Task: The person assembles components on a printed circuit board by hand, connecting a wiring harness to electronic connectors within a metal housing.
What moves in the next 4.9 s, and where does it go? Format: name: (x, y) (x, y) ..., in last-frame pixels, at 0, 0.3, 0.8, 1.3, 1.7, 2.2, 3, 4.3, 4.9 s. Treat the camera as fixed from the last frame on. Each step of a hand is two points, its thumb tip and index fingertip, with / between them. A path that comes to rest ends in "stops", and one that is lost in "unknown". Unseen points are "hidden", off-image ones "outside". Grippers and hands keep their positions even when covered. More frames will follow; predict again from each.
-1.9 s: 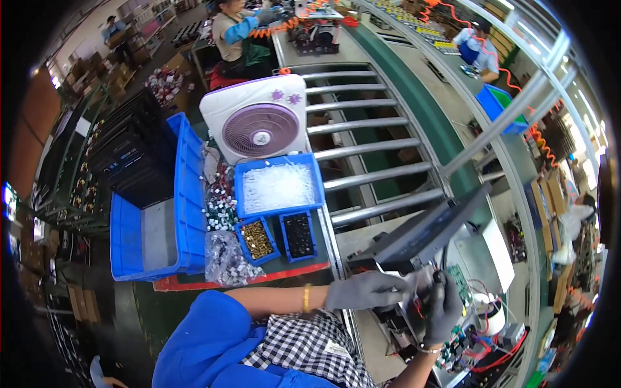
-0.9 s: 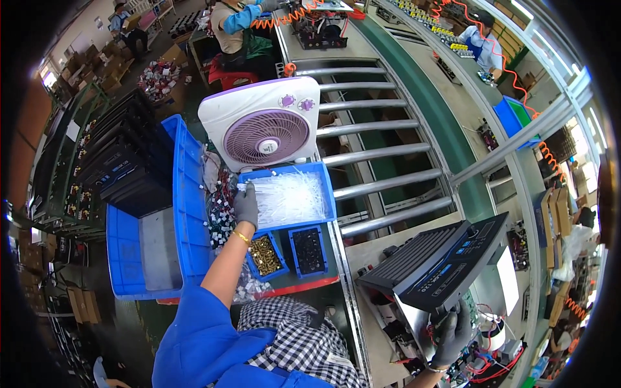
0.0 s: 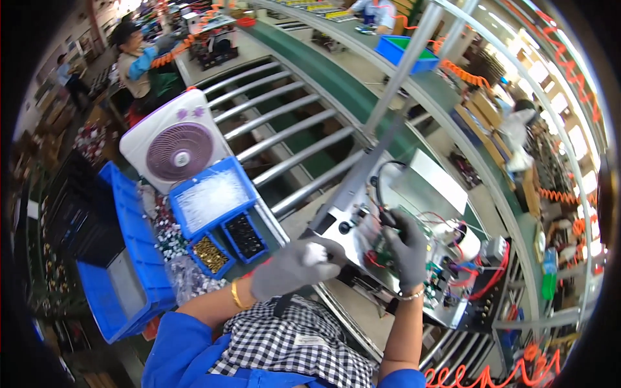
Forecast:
bunch of white cable ties: (315, 254) (363, 219) (364, 222) (377, 239) (347, 252) (353, 258) (364, 248) (361, 231) (361, 211)
black cable with ferrite ring: (379, 189) (390, 198) (389, 196) (396, 195) (402, 196) stops
left hand: (329, 259)/(335, 248) (378, 224)/(377, 232) (379, 232)/(381, 235) (383, 244)/(374, 235) (372, 245)/(377, 256) (377, 241)/(382, 254) (382, 250)/(373, 263) (379, 229)/(384, 237) (373, 220)/(374, 226)
right hand: (388, 232)/(392, 213) (386, 237)/(386, 220) (425, 210)/(421, 202) (395, 239)/(396, 233) (388, 260)/(393, 251) (386, 262)/(394, 258) (385, 264)/(391, 257) (392, 248)/(383, 248) (380, 203)/(377, 200)

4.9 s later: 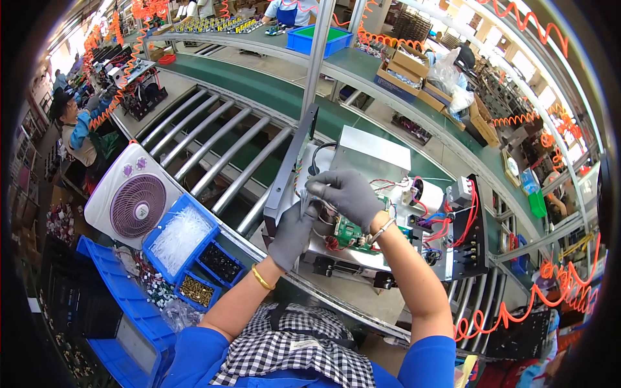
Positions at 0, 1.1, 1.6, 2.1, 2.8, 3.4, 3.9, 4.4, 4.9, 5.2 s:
bunch of white cable ties: (305, 202) (306, 181) (299, 185) (298, 193) (304, 192) (315, 190) (318, 189) (322, 188) (302, 190) (298, 181)
black cable with ferrite ring: (314, 165) (328, 173) (331, 173) (328, 172) (324, 168) stops
left hand: (319, 206)/(324, 211) (319, 180)/(312, 181) (321, 186)/(314, 190) (315, 193)/(320, 199) (322, 194)/(327, 193) (332, 195)/(329, 202) (337, 193)/(335, 196) (338, 192)/(337, 191) (319, 195)/(319, 182) (307, 187)/(297, 178)
right hand: (316, 188)/(315, 186) (339, 177)/(336, 181) (338, 187)/(334, 186) (339, 200)/(339, 191) (339, 192)/(336, 185) (345, 193)/(342, 186) (345, 195)/(343, 189) (347, 187)/(346, 180) (360, 172)/(349, 176) (362, 167)/(348, 172)

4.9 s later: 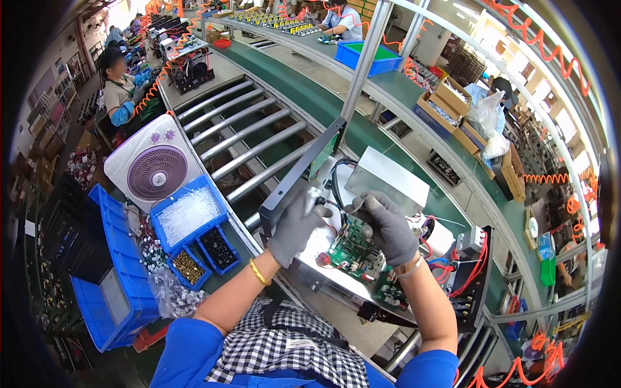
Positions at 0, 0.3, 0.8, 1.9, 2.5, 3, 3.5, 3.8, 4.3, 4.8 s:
bunch of white cable ties: (310, 200) (310, 190) (308, 186) (302, 188) (305, 184) (301, 185) (301, 185) (312, 180) (320, 180) (317, 173)
white cable tie: (353, 210) (355, 205) (348, 205) (351, 206) (354, 208) (357, 213) (353, 212) (357, 211) (350, 193) (347, 194)
left hand: (326, 209)/(329, 196) (317, 198)/(311, 187) (316, 196)/(317, 200) (315, 192)/(318, 197) (319, 188)/(316, 181) (316, 186)/(317, 179) (319, 184)/(318, 184) (327, 183)/(328, 189) (330, 184)/(329, 184) (329, 184)/(333, 177)
right hand: (371, 196)/(360, 197) (374, 192)/(360, 193) (334, 204)/(327, 197) (332, 202)/(321, 192) (336, 192)/(330, 202) (333, 199)/(333, 207) (336, 195)/(332, 205) (346, 191)/(341, 197) (341, 205)/(338, 202) (343, 202)/(343, 197)

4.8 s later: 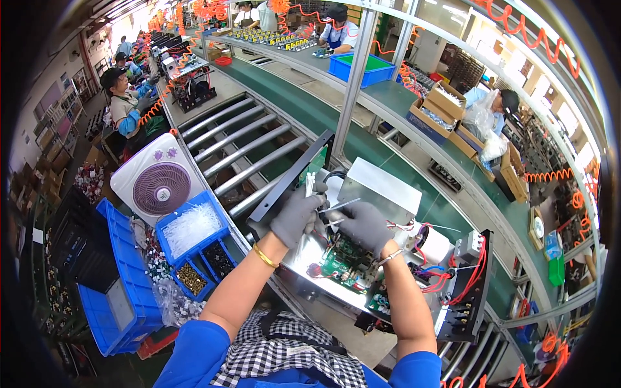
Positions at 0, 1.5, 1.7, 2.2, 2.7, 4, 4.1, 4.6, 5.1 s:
bunch of white cable ties: (310, 186) (312, 196) (300, 196) (291, 198) (317, 185) (311, 184) (314, 185) (319, 191) (308, 195)
black cable with ferrite ring: (325, 185) (325, 186) (321, 188) (323, 188) (325, 187) (326, 183) (325, 183) (324, 192) (323, 200)
left hand: (320, 196)/(325, 190) (322, 197)/(314, 187) (314, 199)/(310, 194) (309, 202)/(316, 199) (325, 196)/(325, 197) (328, 192)/(328, 195) (325, 192)/(327, 191) (333, 203)/(335, 188) (324, 203)/(324, 202)
right hand: (334, 214)/(335, 209) (336, 192)/(336, 190) (331, 196)/(331, 195) (332, 201)/(330, 198) (337, 198)/(336, 192) (335, 197)/(333, 194) (333, 192)/(331, 188) (345, 173)/(337, 174) (351, 179)/(344, 179)

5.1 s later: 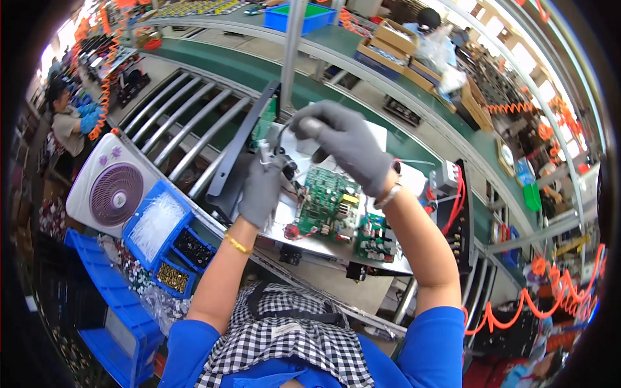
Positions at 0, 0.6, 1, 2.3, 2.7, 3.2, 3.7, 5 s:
bunch of white cable ties: (265, 153) (158, 206) (341, 292) (399, 255) (400, 256) (391, 261) (393, 255) (402, 248)
white cable tie: (283, 133) (325, 162) stops
white cable tie: hidden hidden hidden hidden hidden (402, 259) (411, 262) (412, 268)
left hand: (283, 158)/(283, 157) (188, 193)/(197, 175) (339, 301)/(345, 289) (406, 265)/(402, 271) (397, 262)/(394, 250) (404, 266)/(400, 273) (410, 256)/(403, 267) (412, 250)/(413, 255)
right hand: (310, 125)/(302, 127) (478, 277)/(480, 271) (346, 303)/(350, 282) (417, 259)/(417, 249) (413, 256)/(408, 246) (412, 267)/(414, 258) (415, 277)/(413, 271) (428, 275)/(421, 271)

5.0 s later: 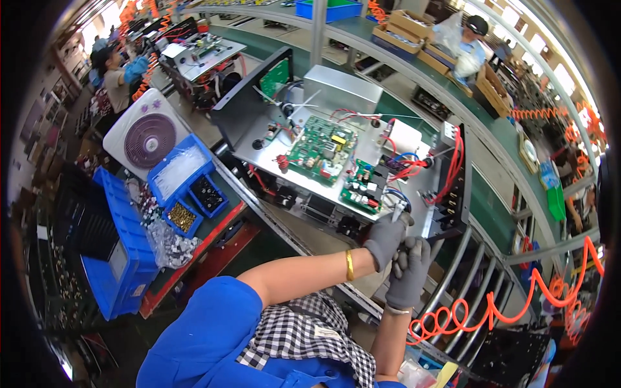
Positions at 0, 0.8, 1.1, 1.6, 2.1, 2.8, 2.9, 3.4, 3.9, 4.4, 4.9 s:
open metal chassis with circuit boards: (349, 155) (349, 155) (350, 156) (405, 202) (433, 220) (442, 264) (442, 264) (442, 264) hidden hidden hidden
bunch of white cable ties: (398, 211) (187, 115) (236, 108) (307, 152) (386, 226) hidden hidden hidden hidden hidden hidden
white cable tie: (405, 233) (416, 239) (416, 239) hidden hidden hidden hidden hidden hidden hidden hidden
red plastic stool: hidden hidden hidden hidden (209, 346) (241, 338) (243, 337) (255, 333) (258, 332) (255, 332) (252, 328)
left hand: (407, 213)/(410, 223) (202, 110)/(214, 111) (235, 114)/(246, 111) (310, 166)/(305, 151) (384, 233)/(385, 217) (172, 164)/(165, 151) (165, 161)/(161, 150) (231, 286)/(235, 279) (230, 289)/(231, 286) stops
right hand: (421, 242)/(414, 238) (383, 251)/(378, 250) (351, 261)/(346, 262) (320, 267)/(316, 272) (319, 281)/(317, 282) (278, 291)/(280, 293) (275, 296)/(277, 298) (263, 332)/(270, 337) (310, 298)/(313, 303) (308, 302)/(311, 306) (292, 314)/(295, 319)

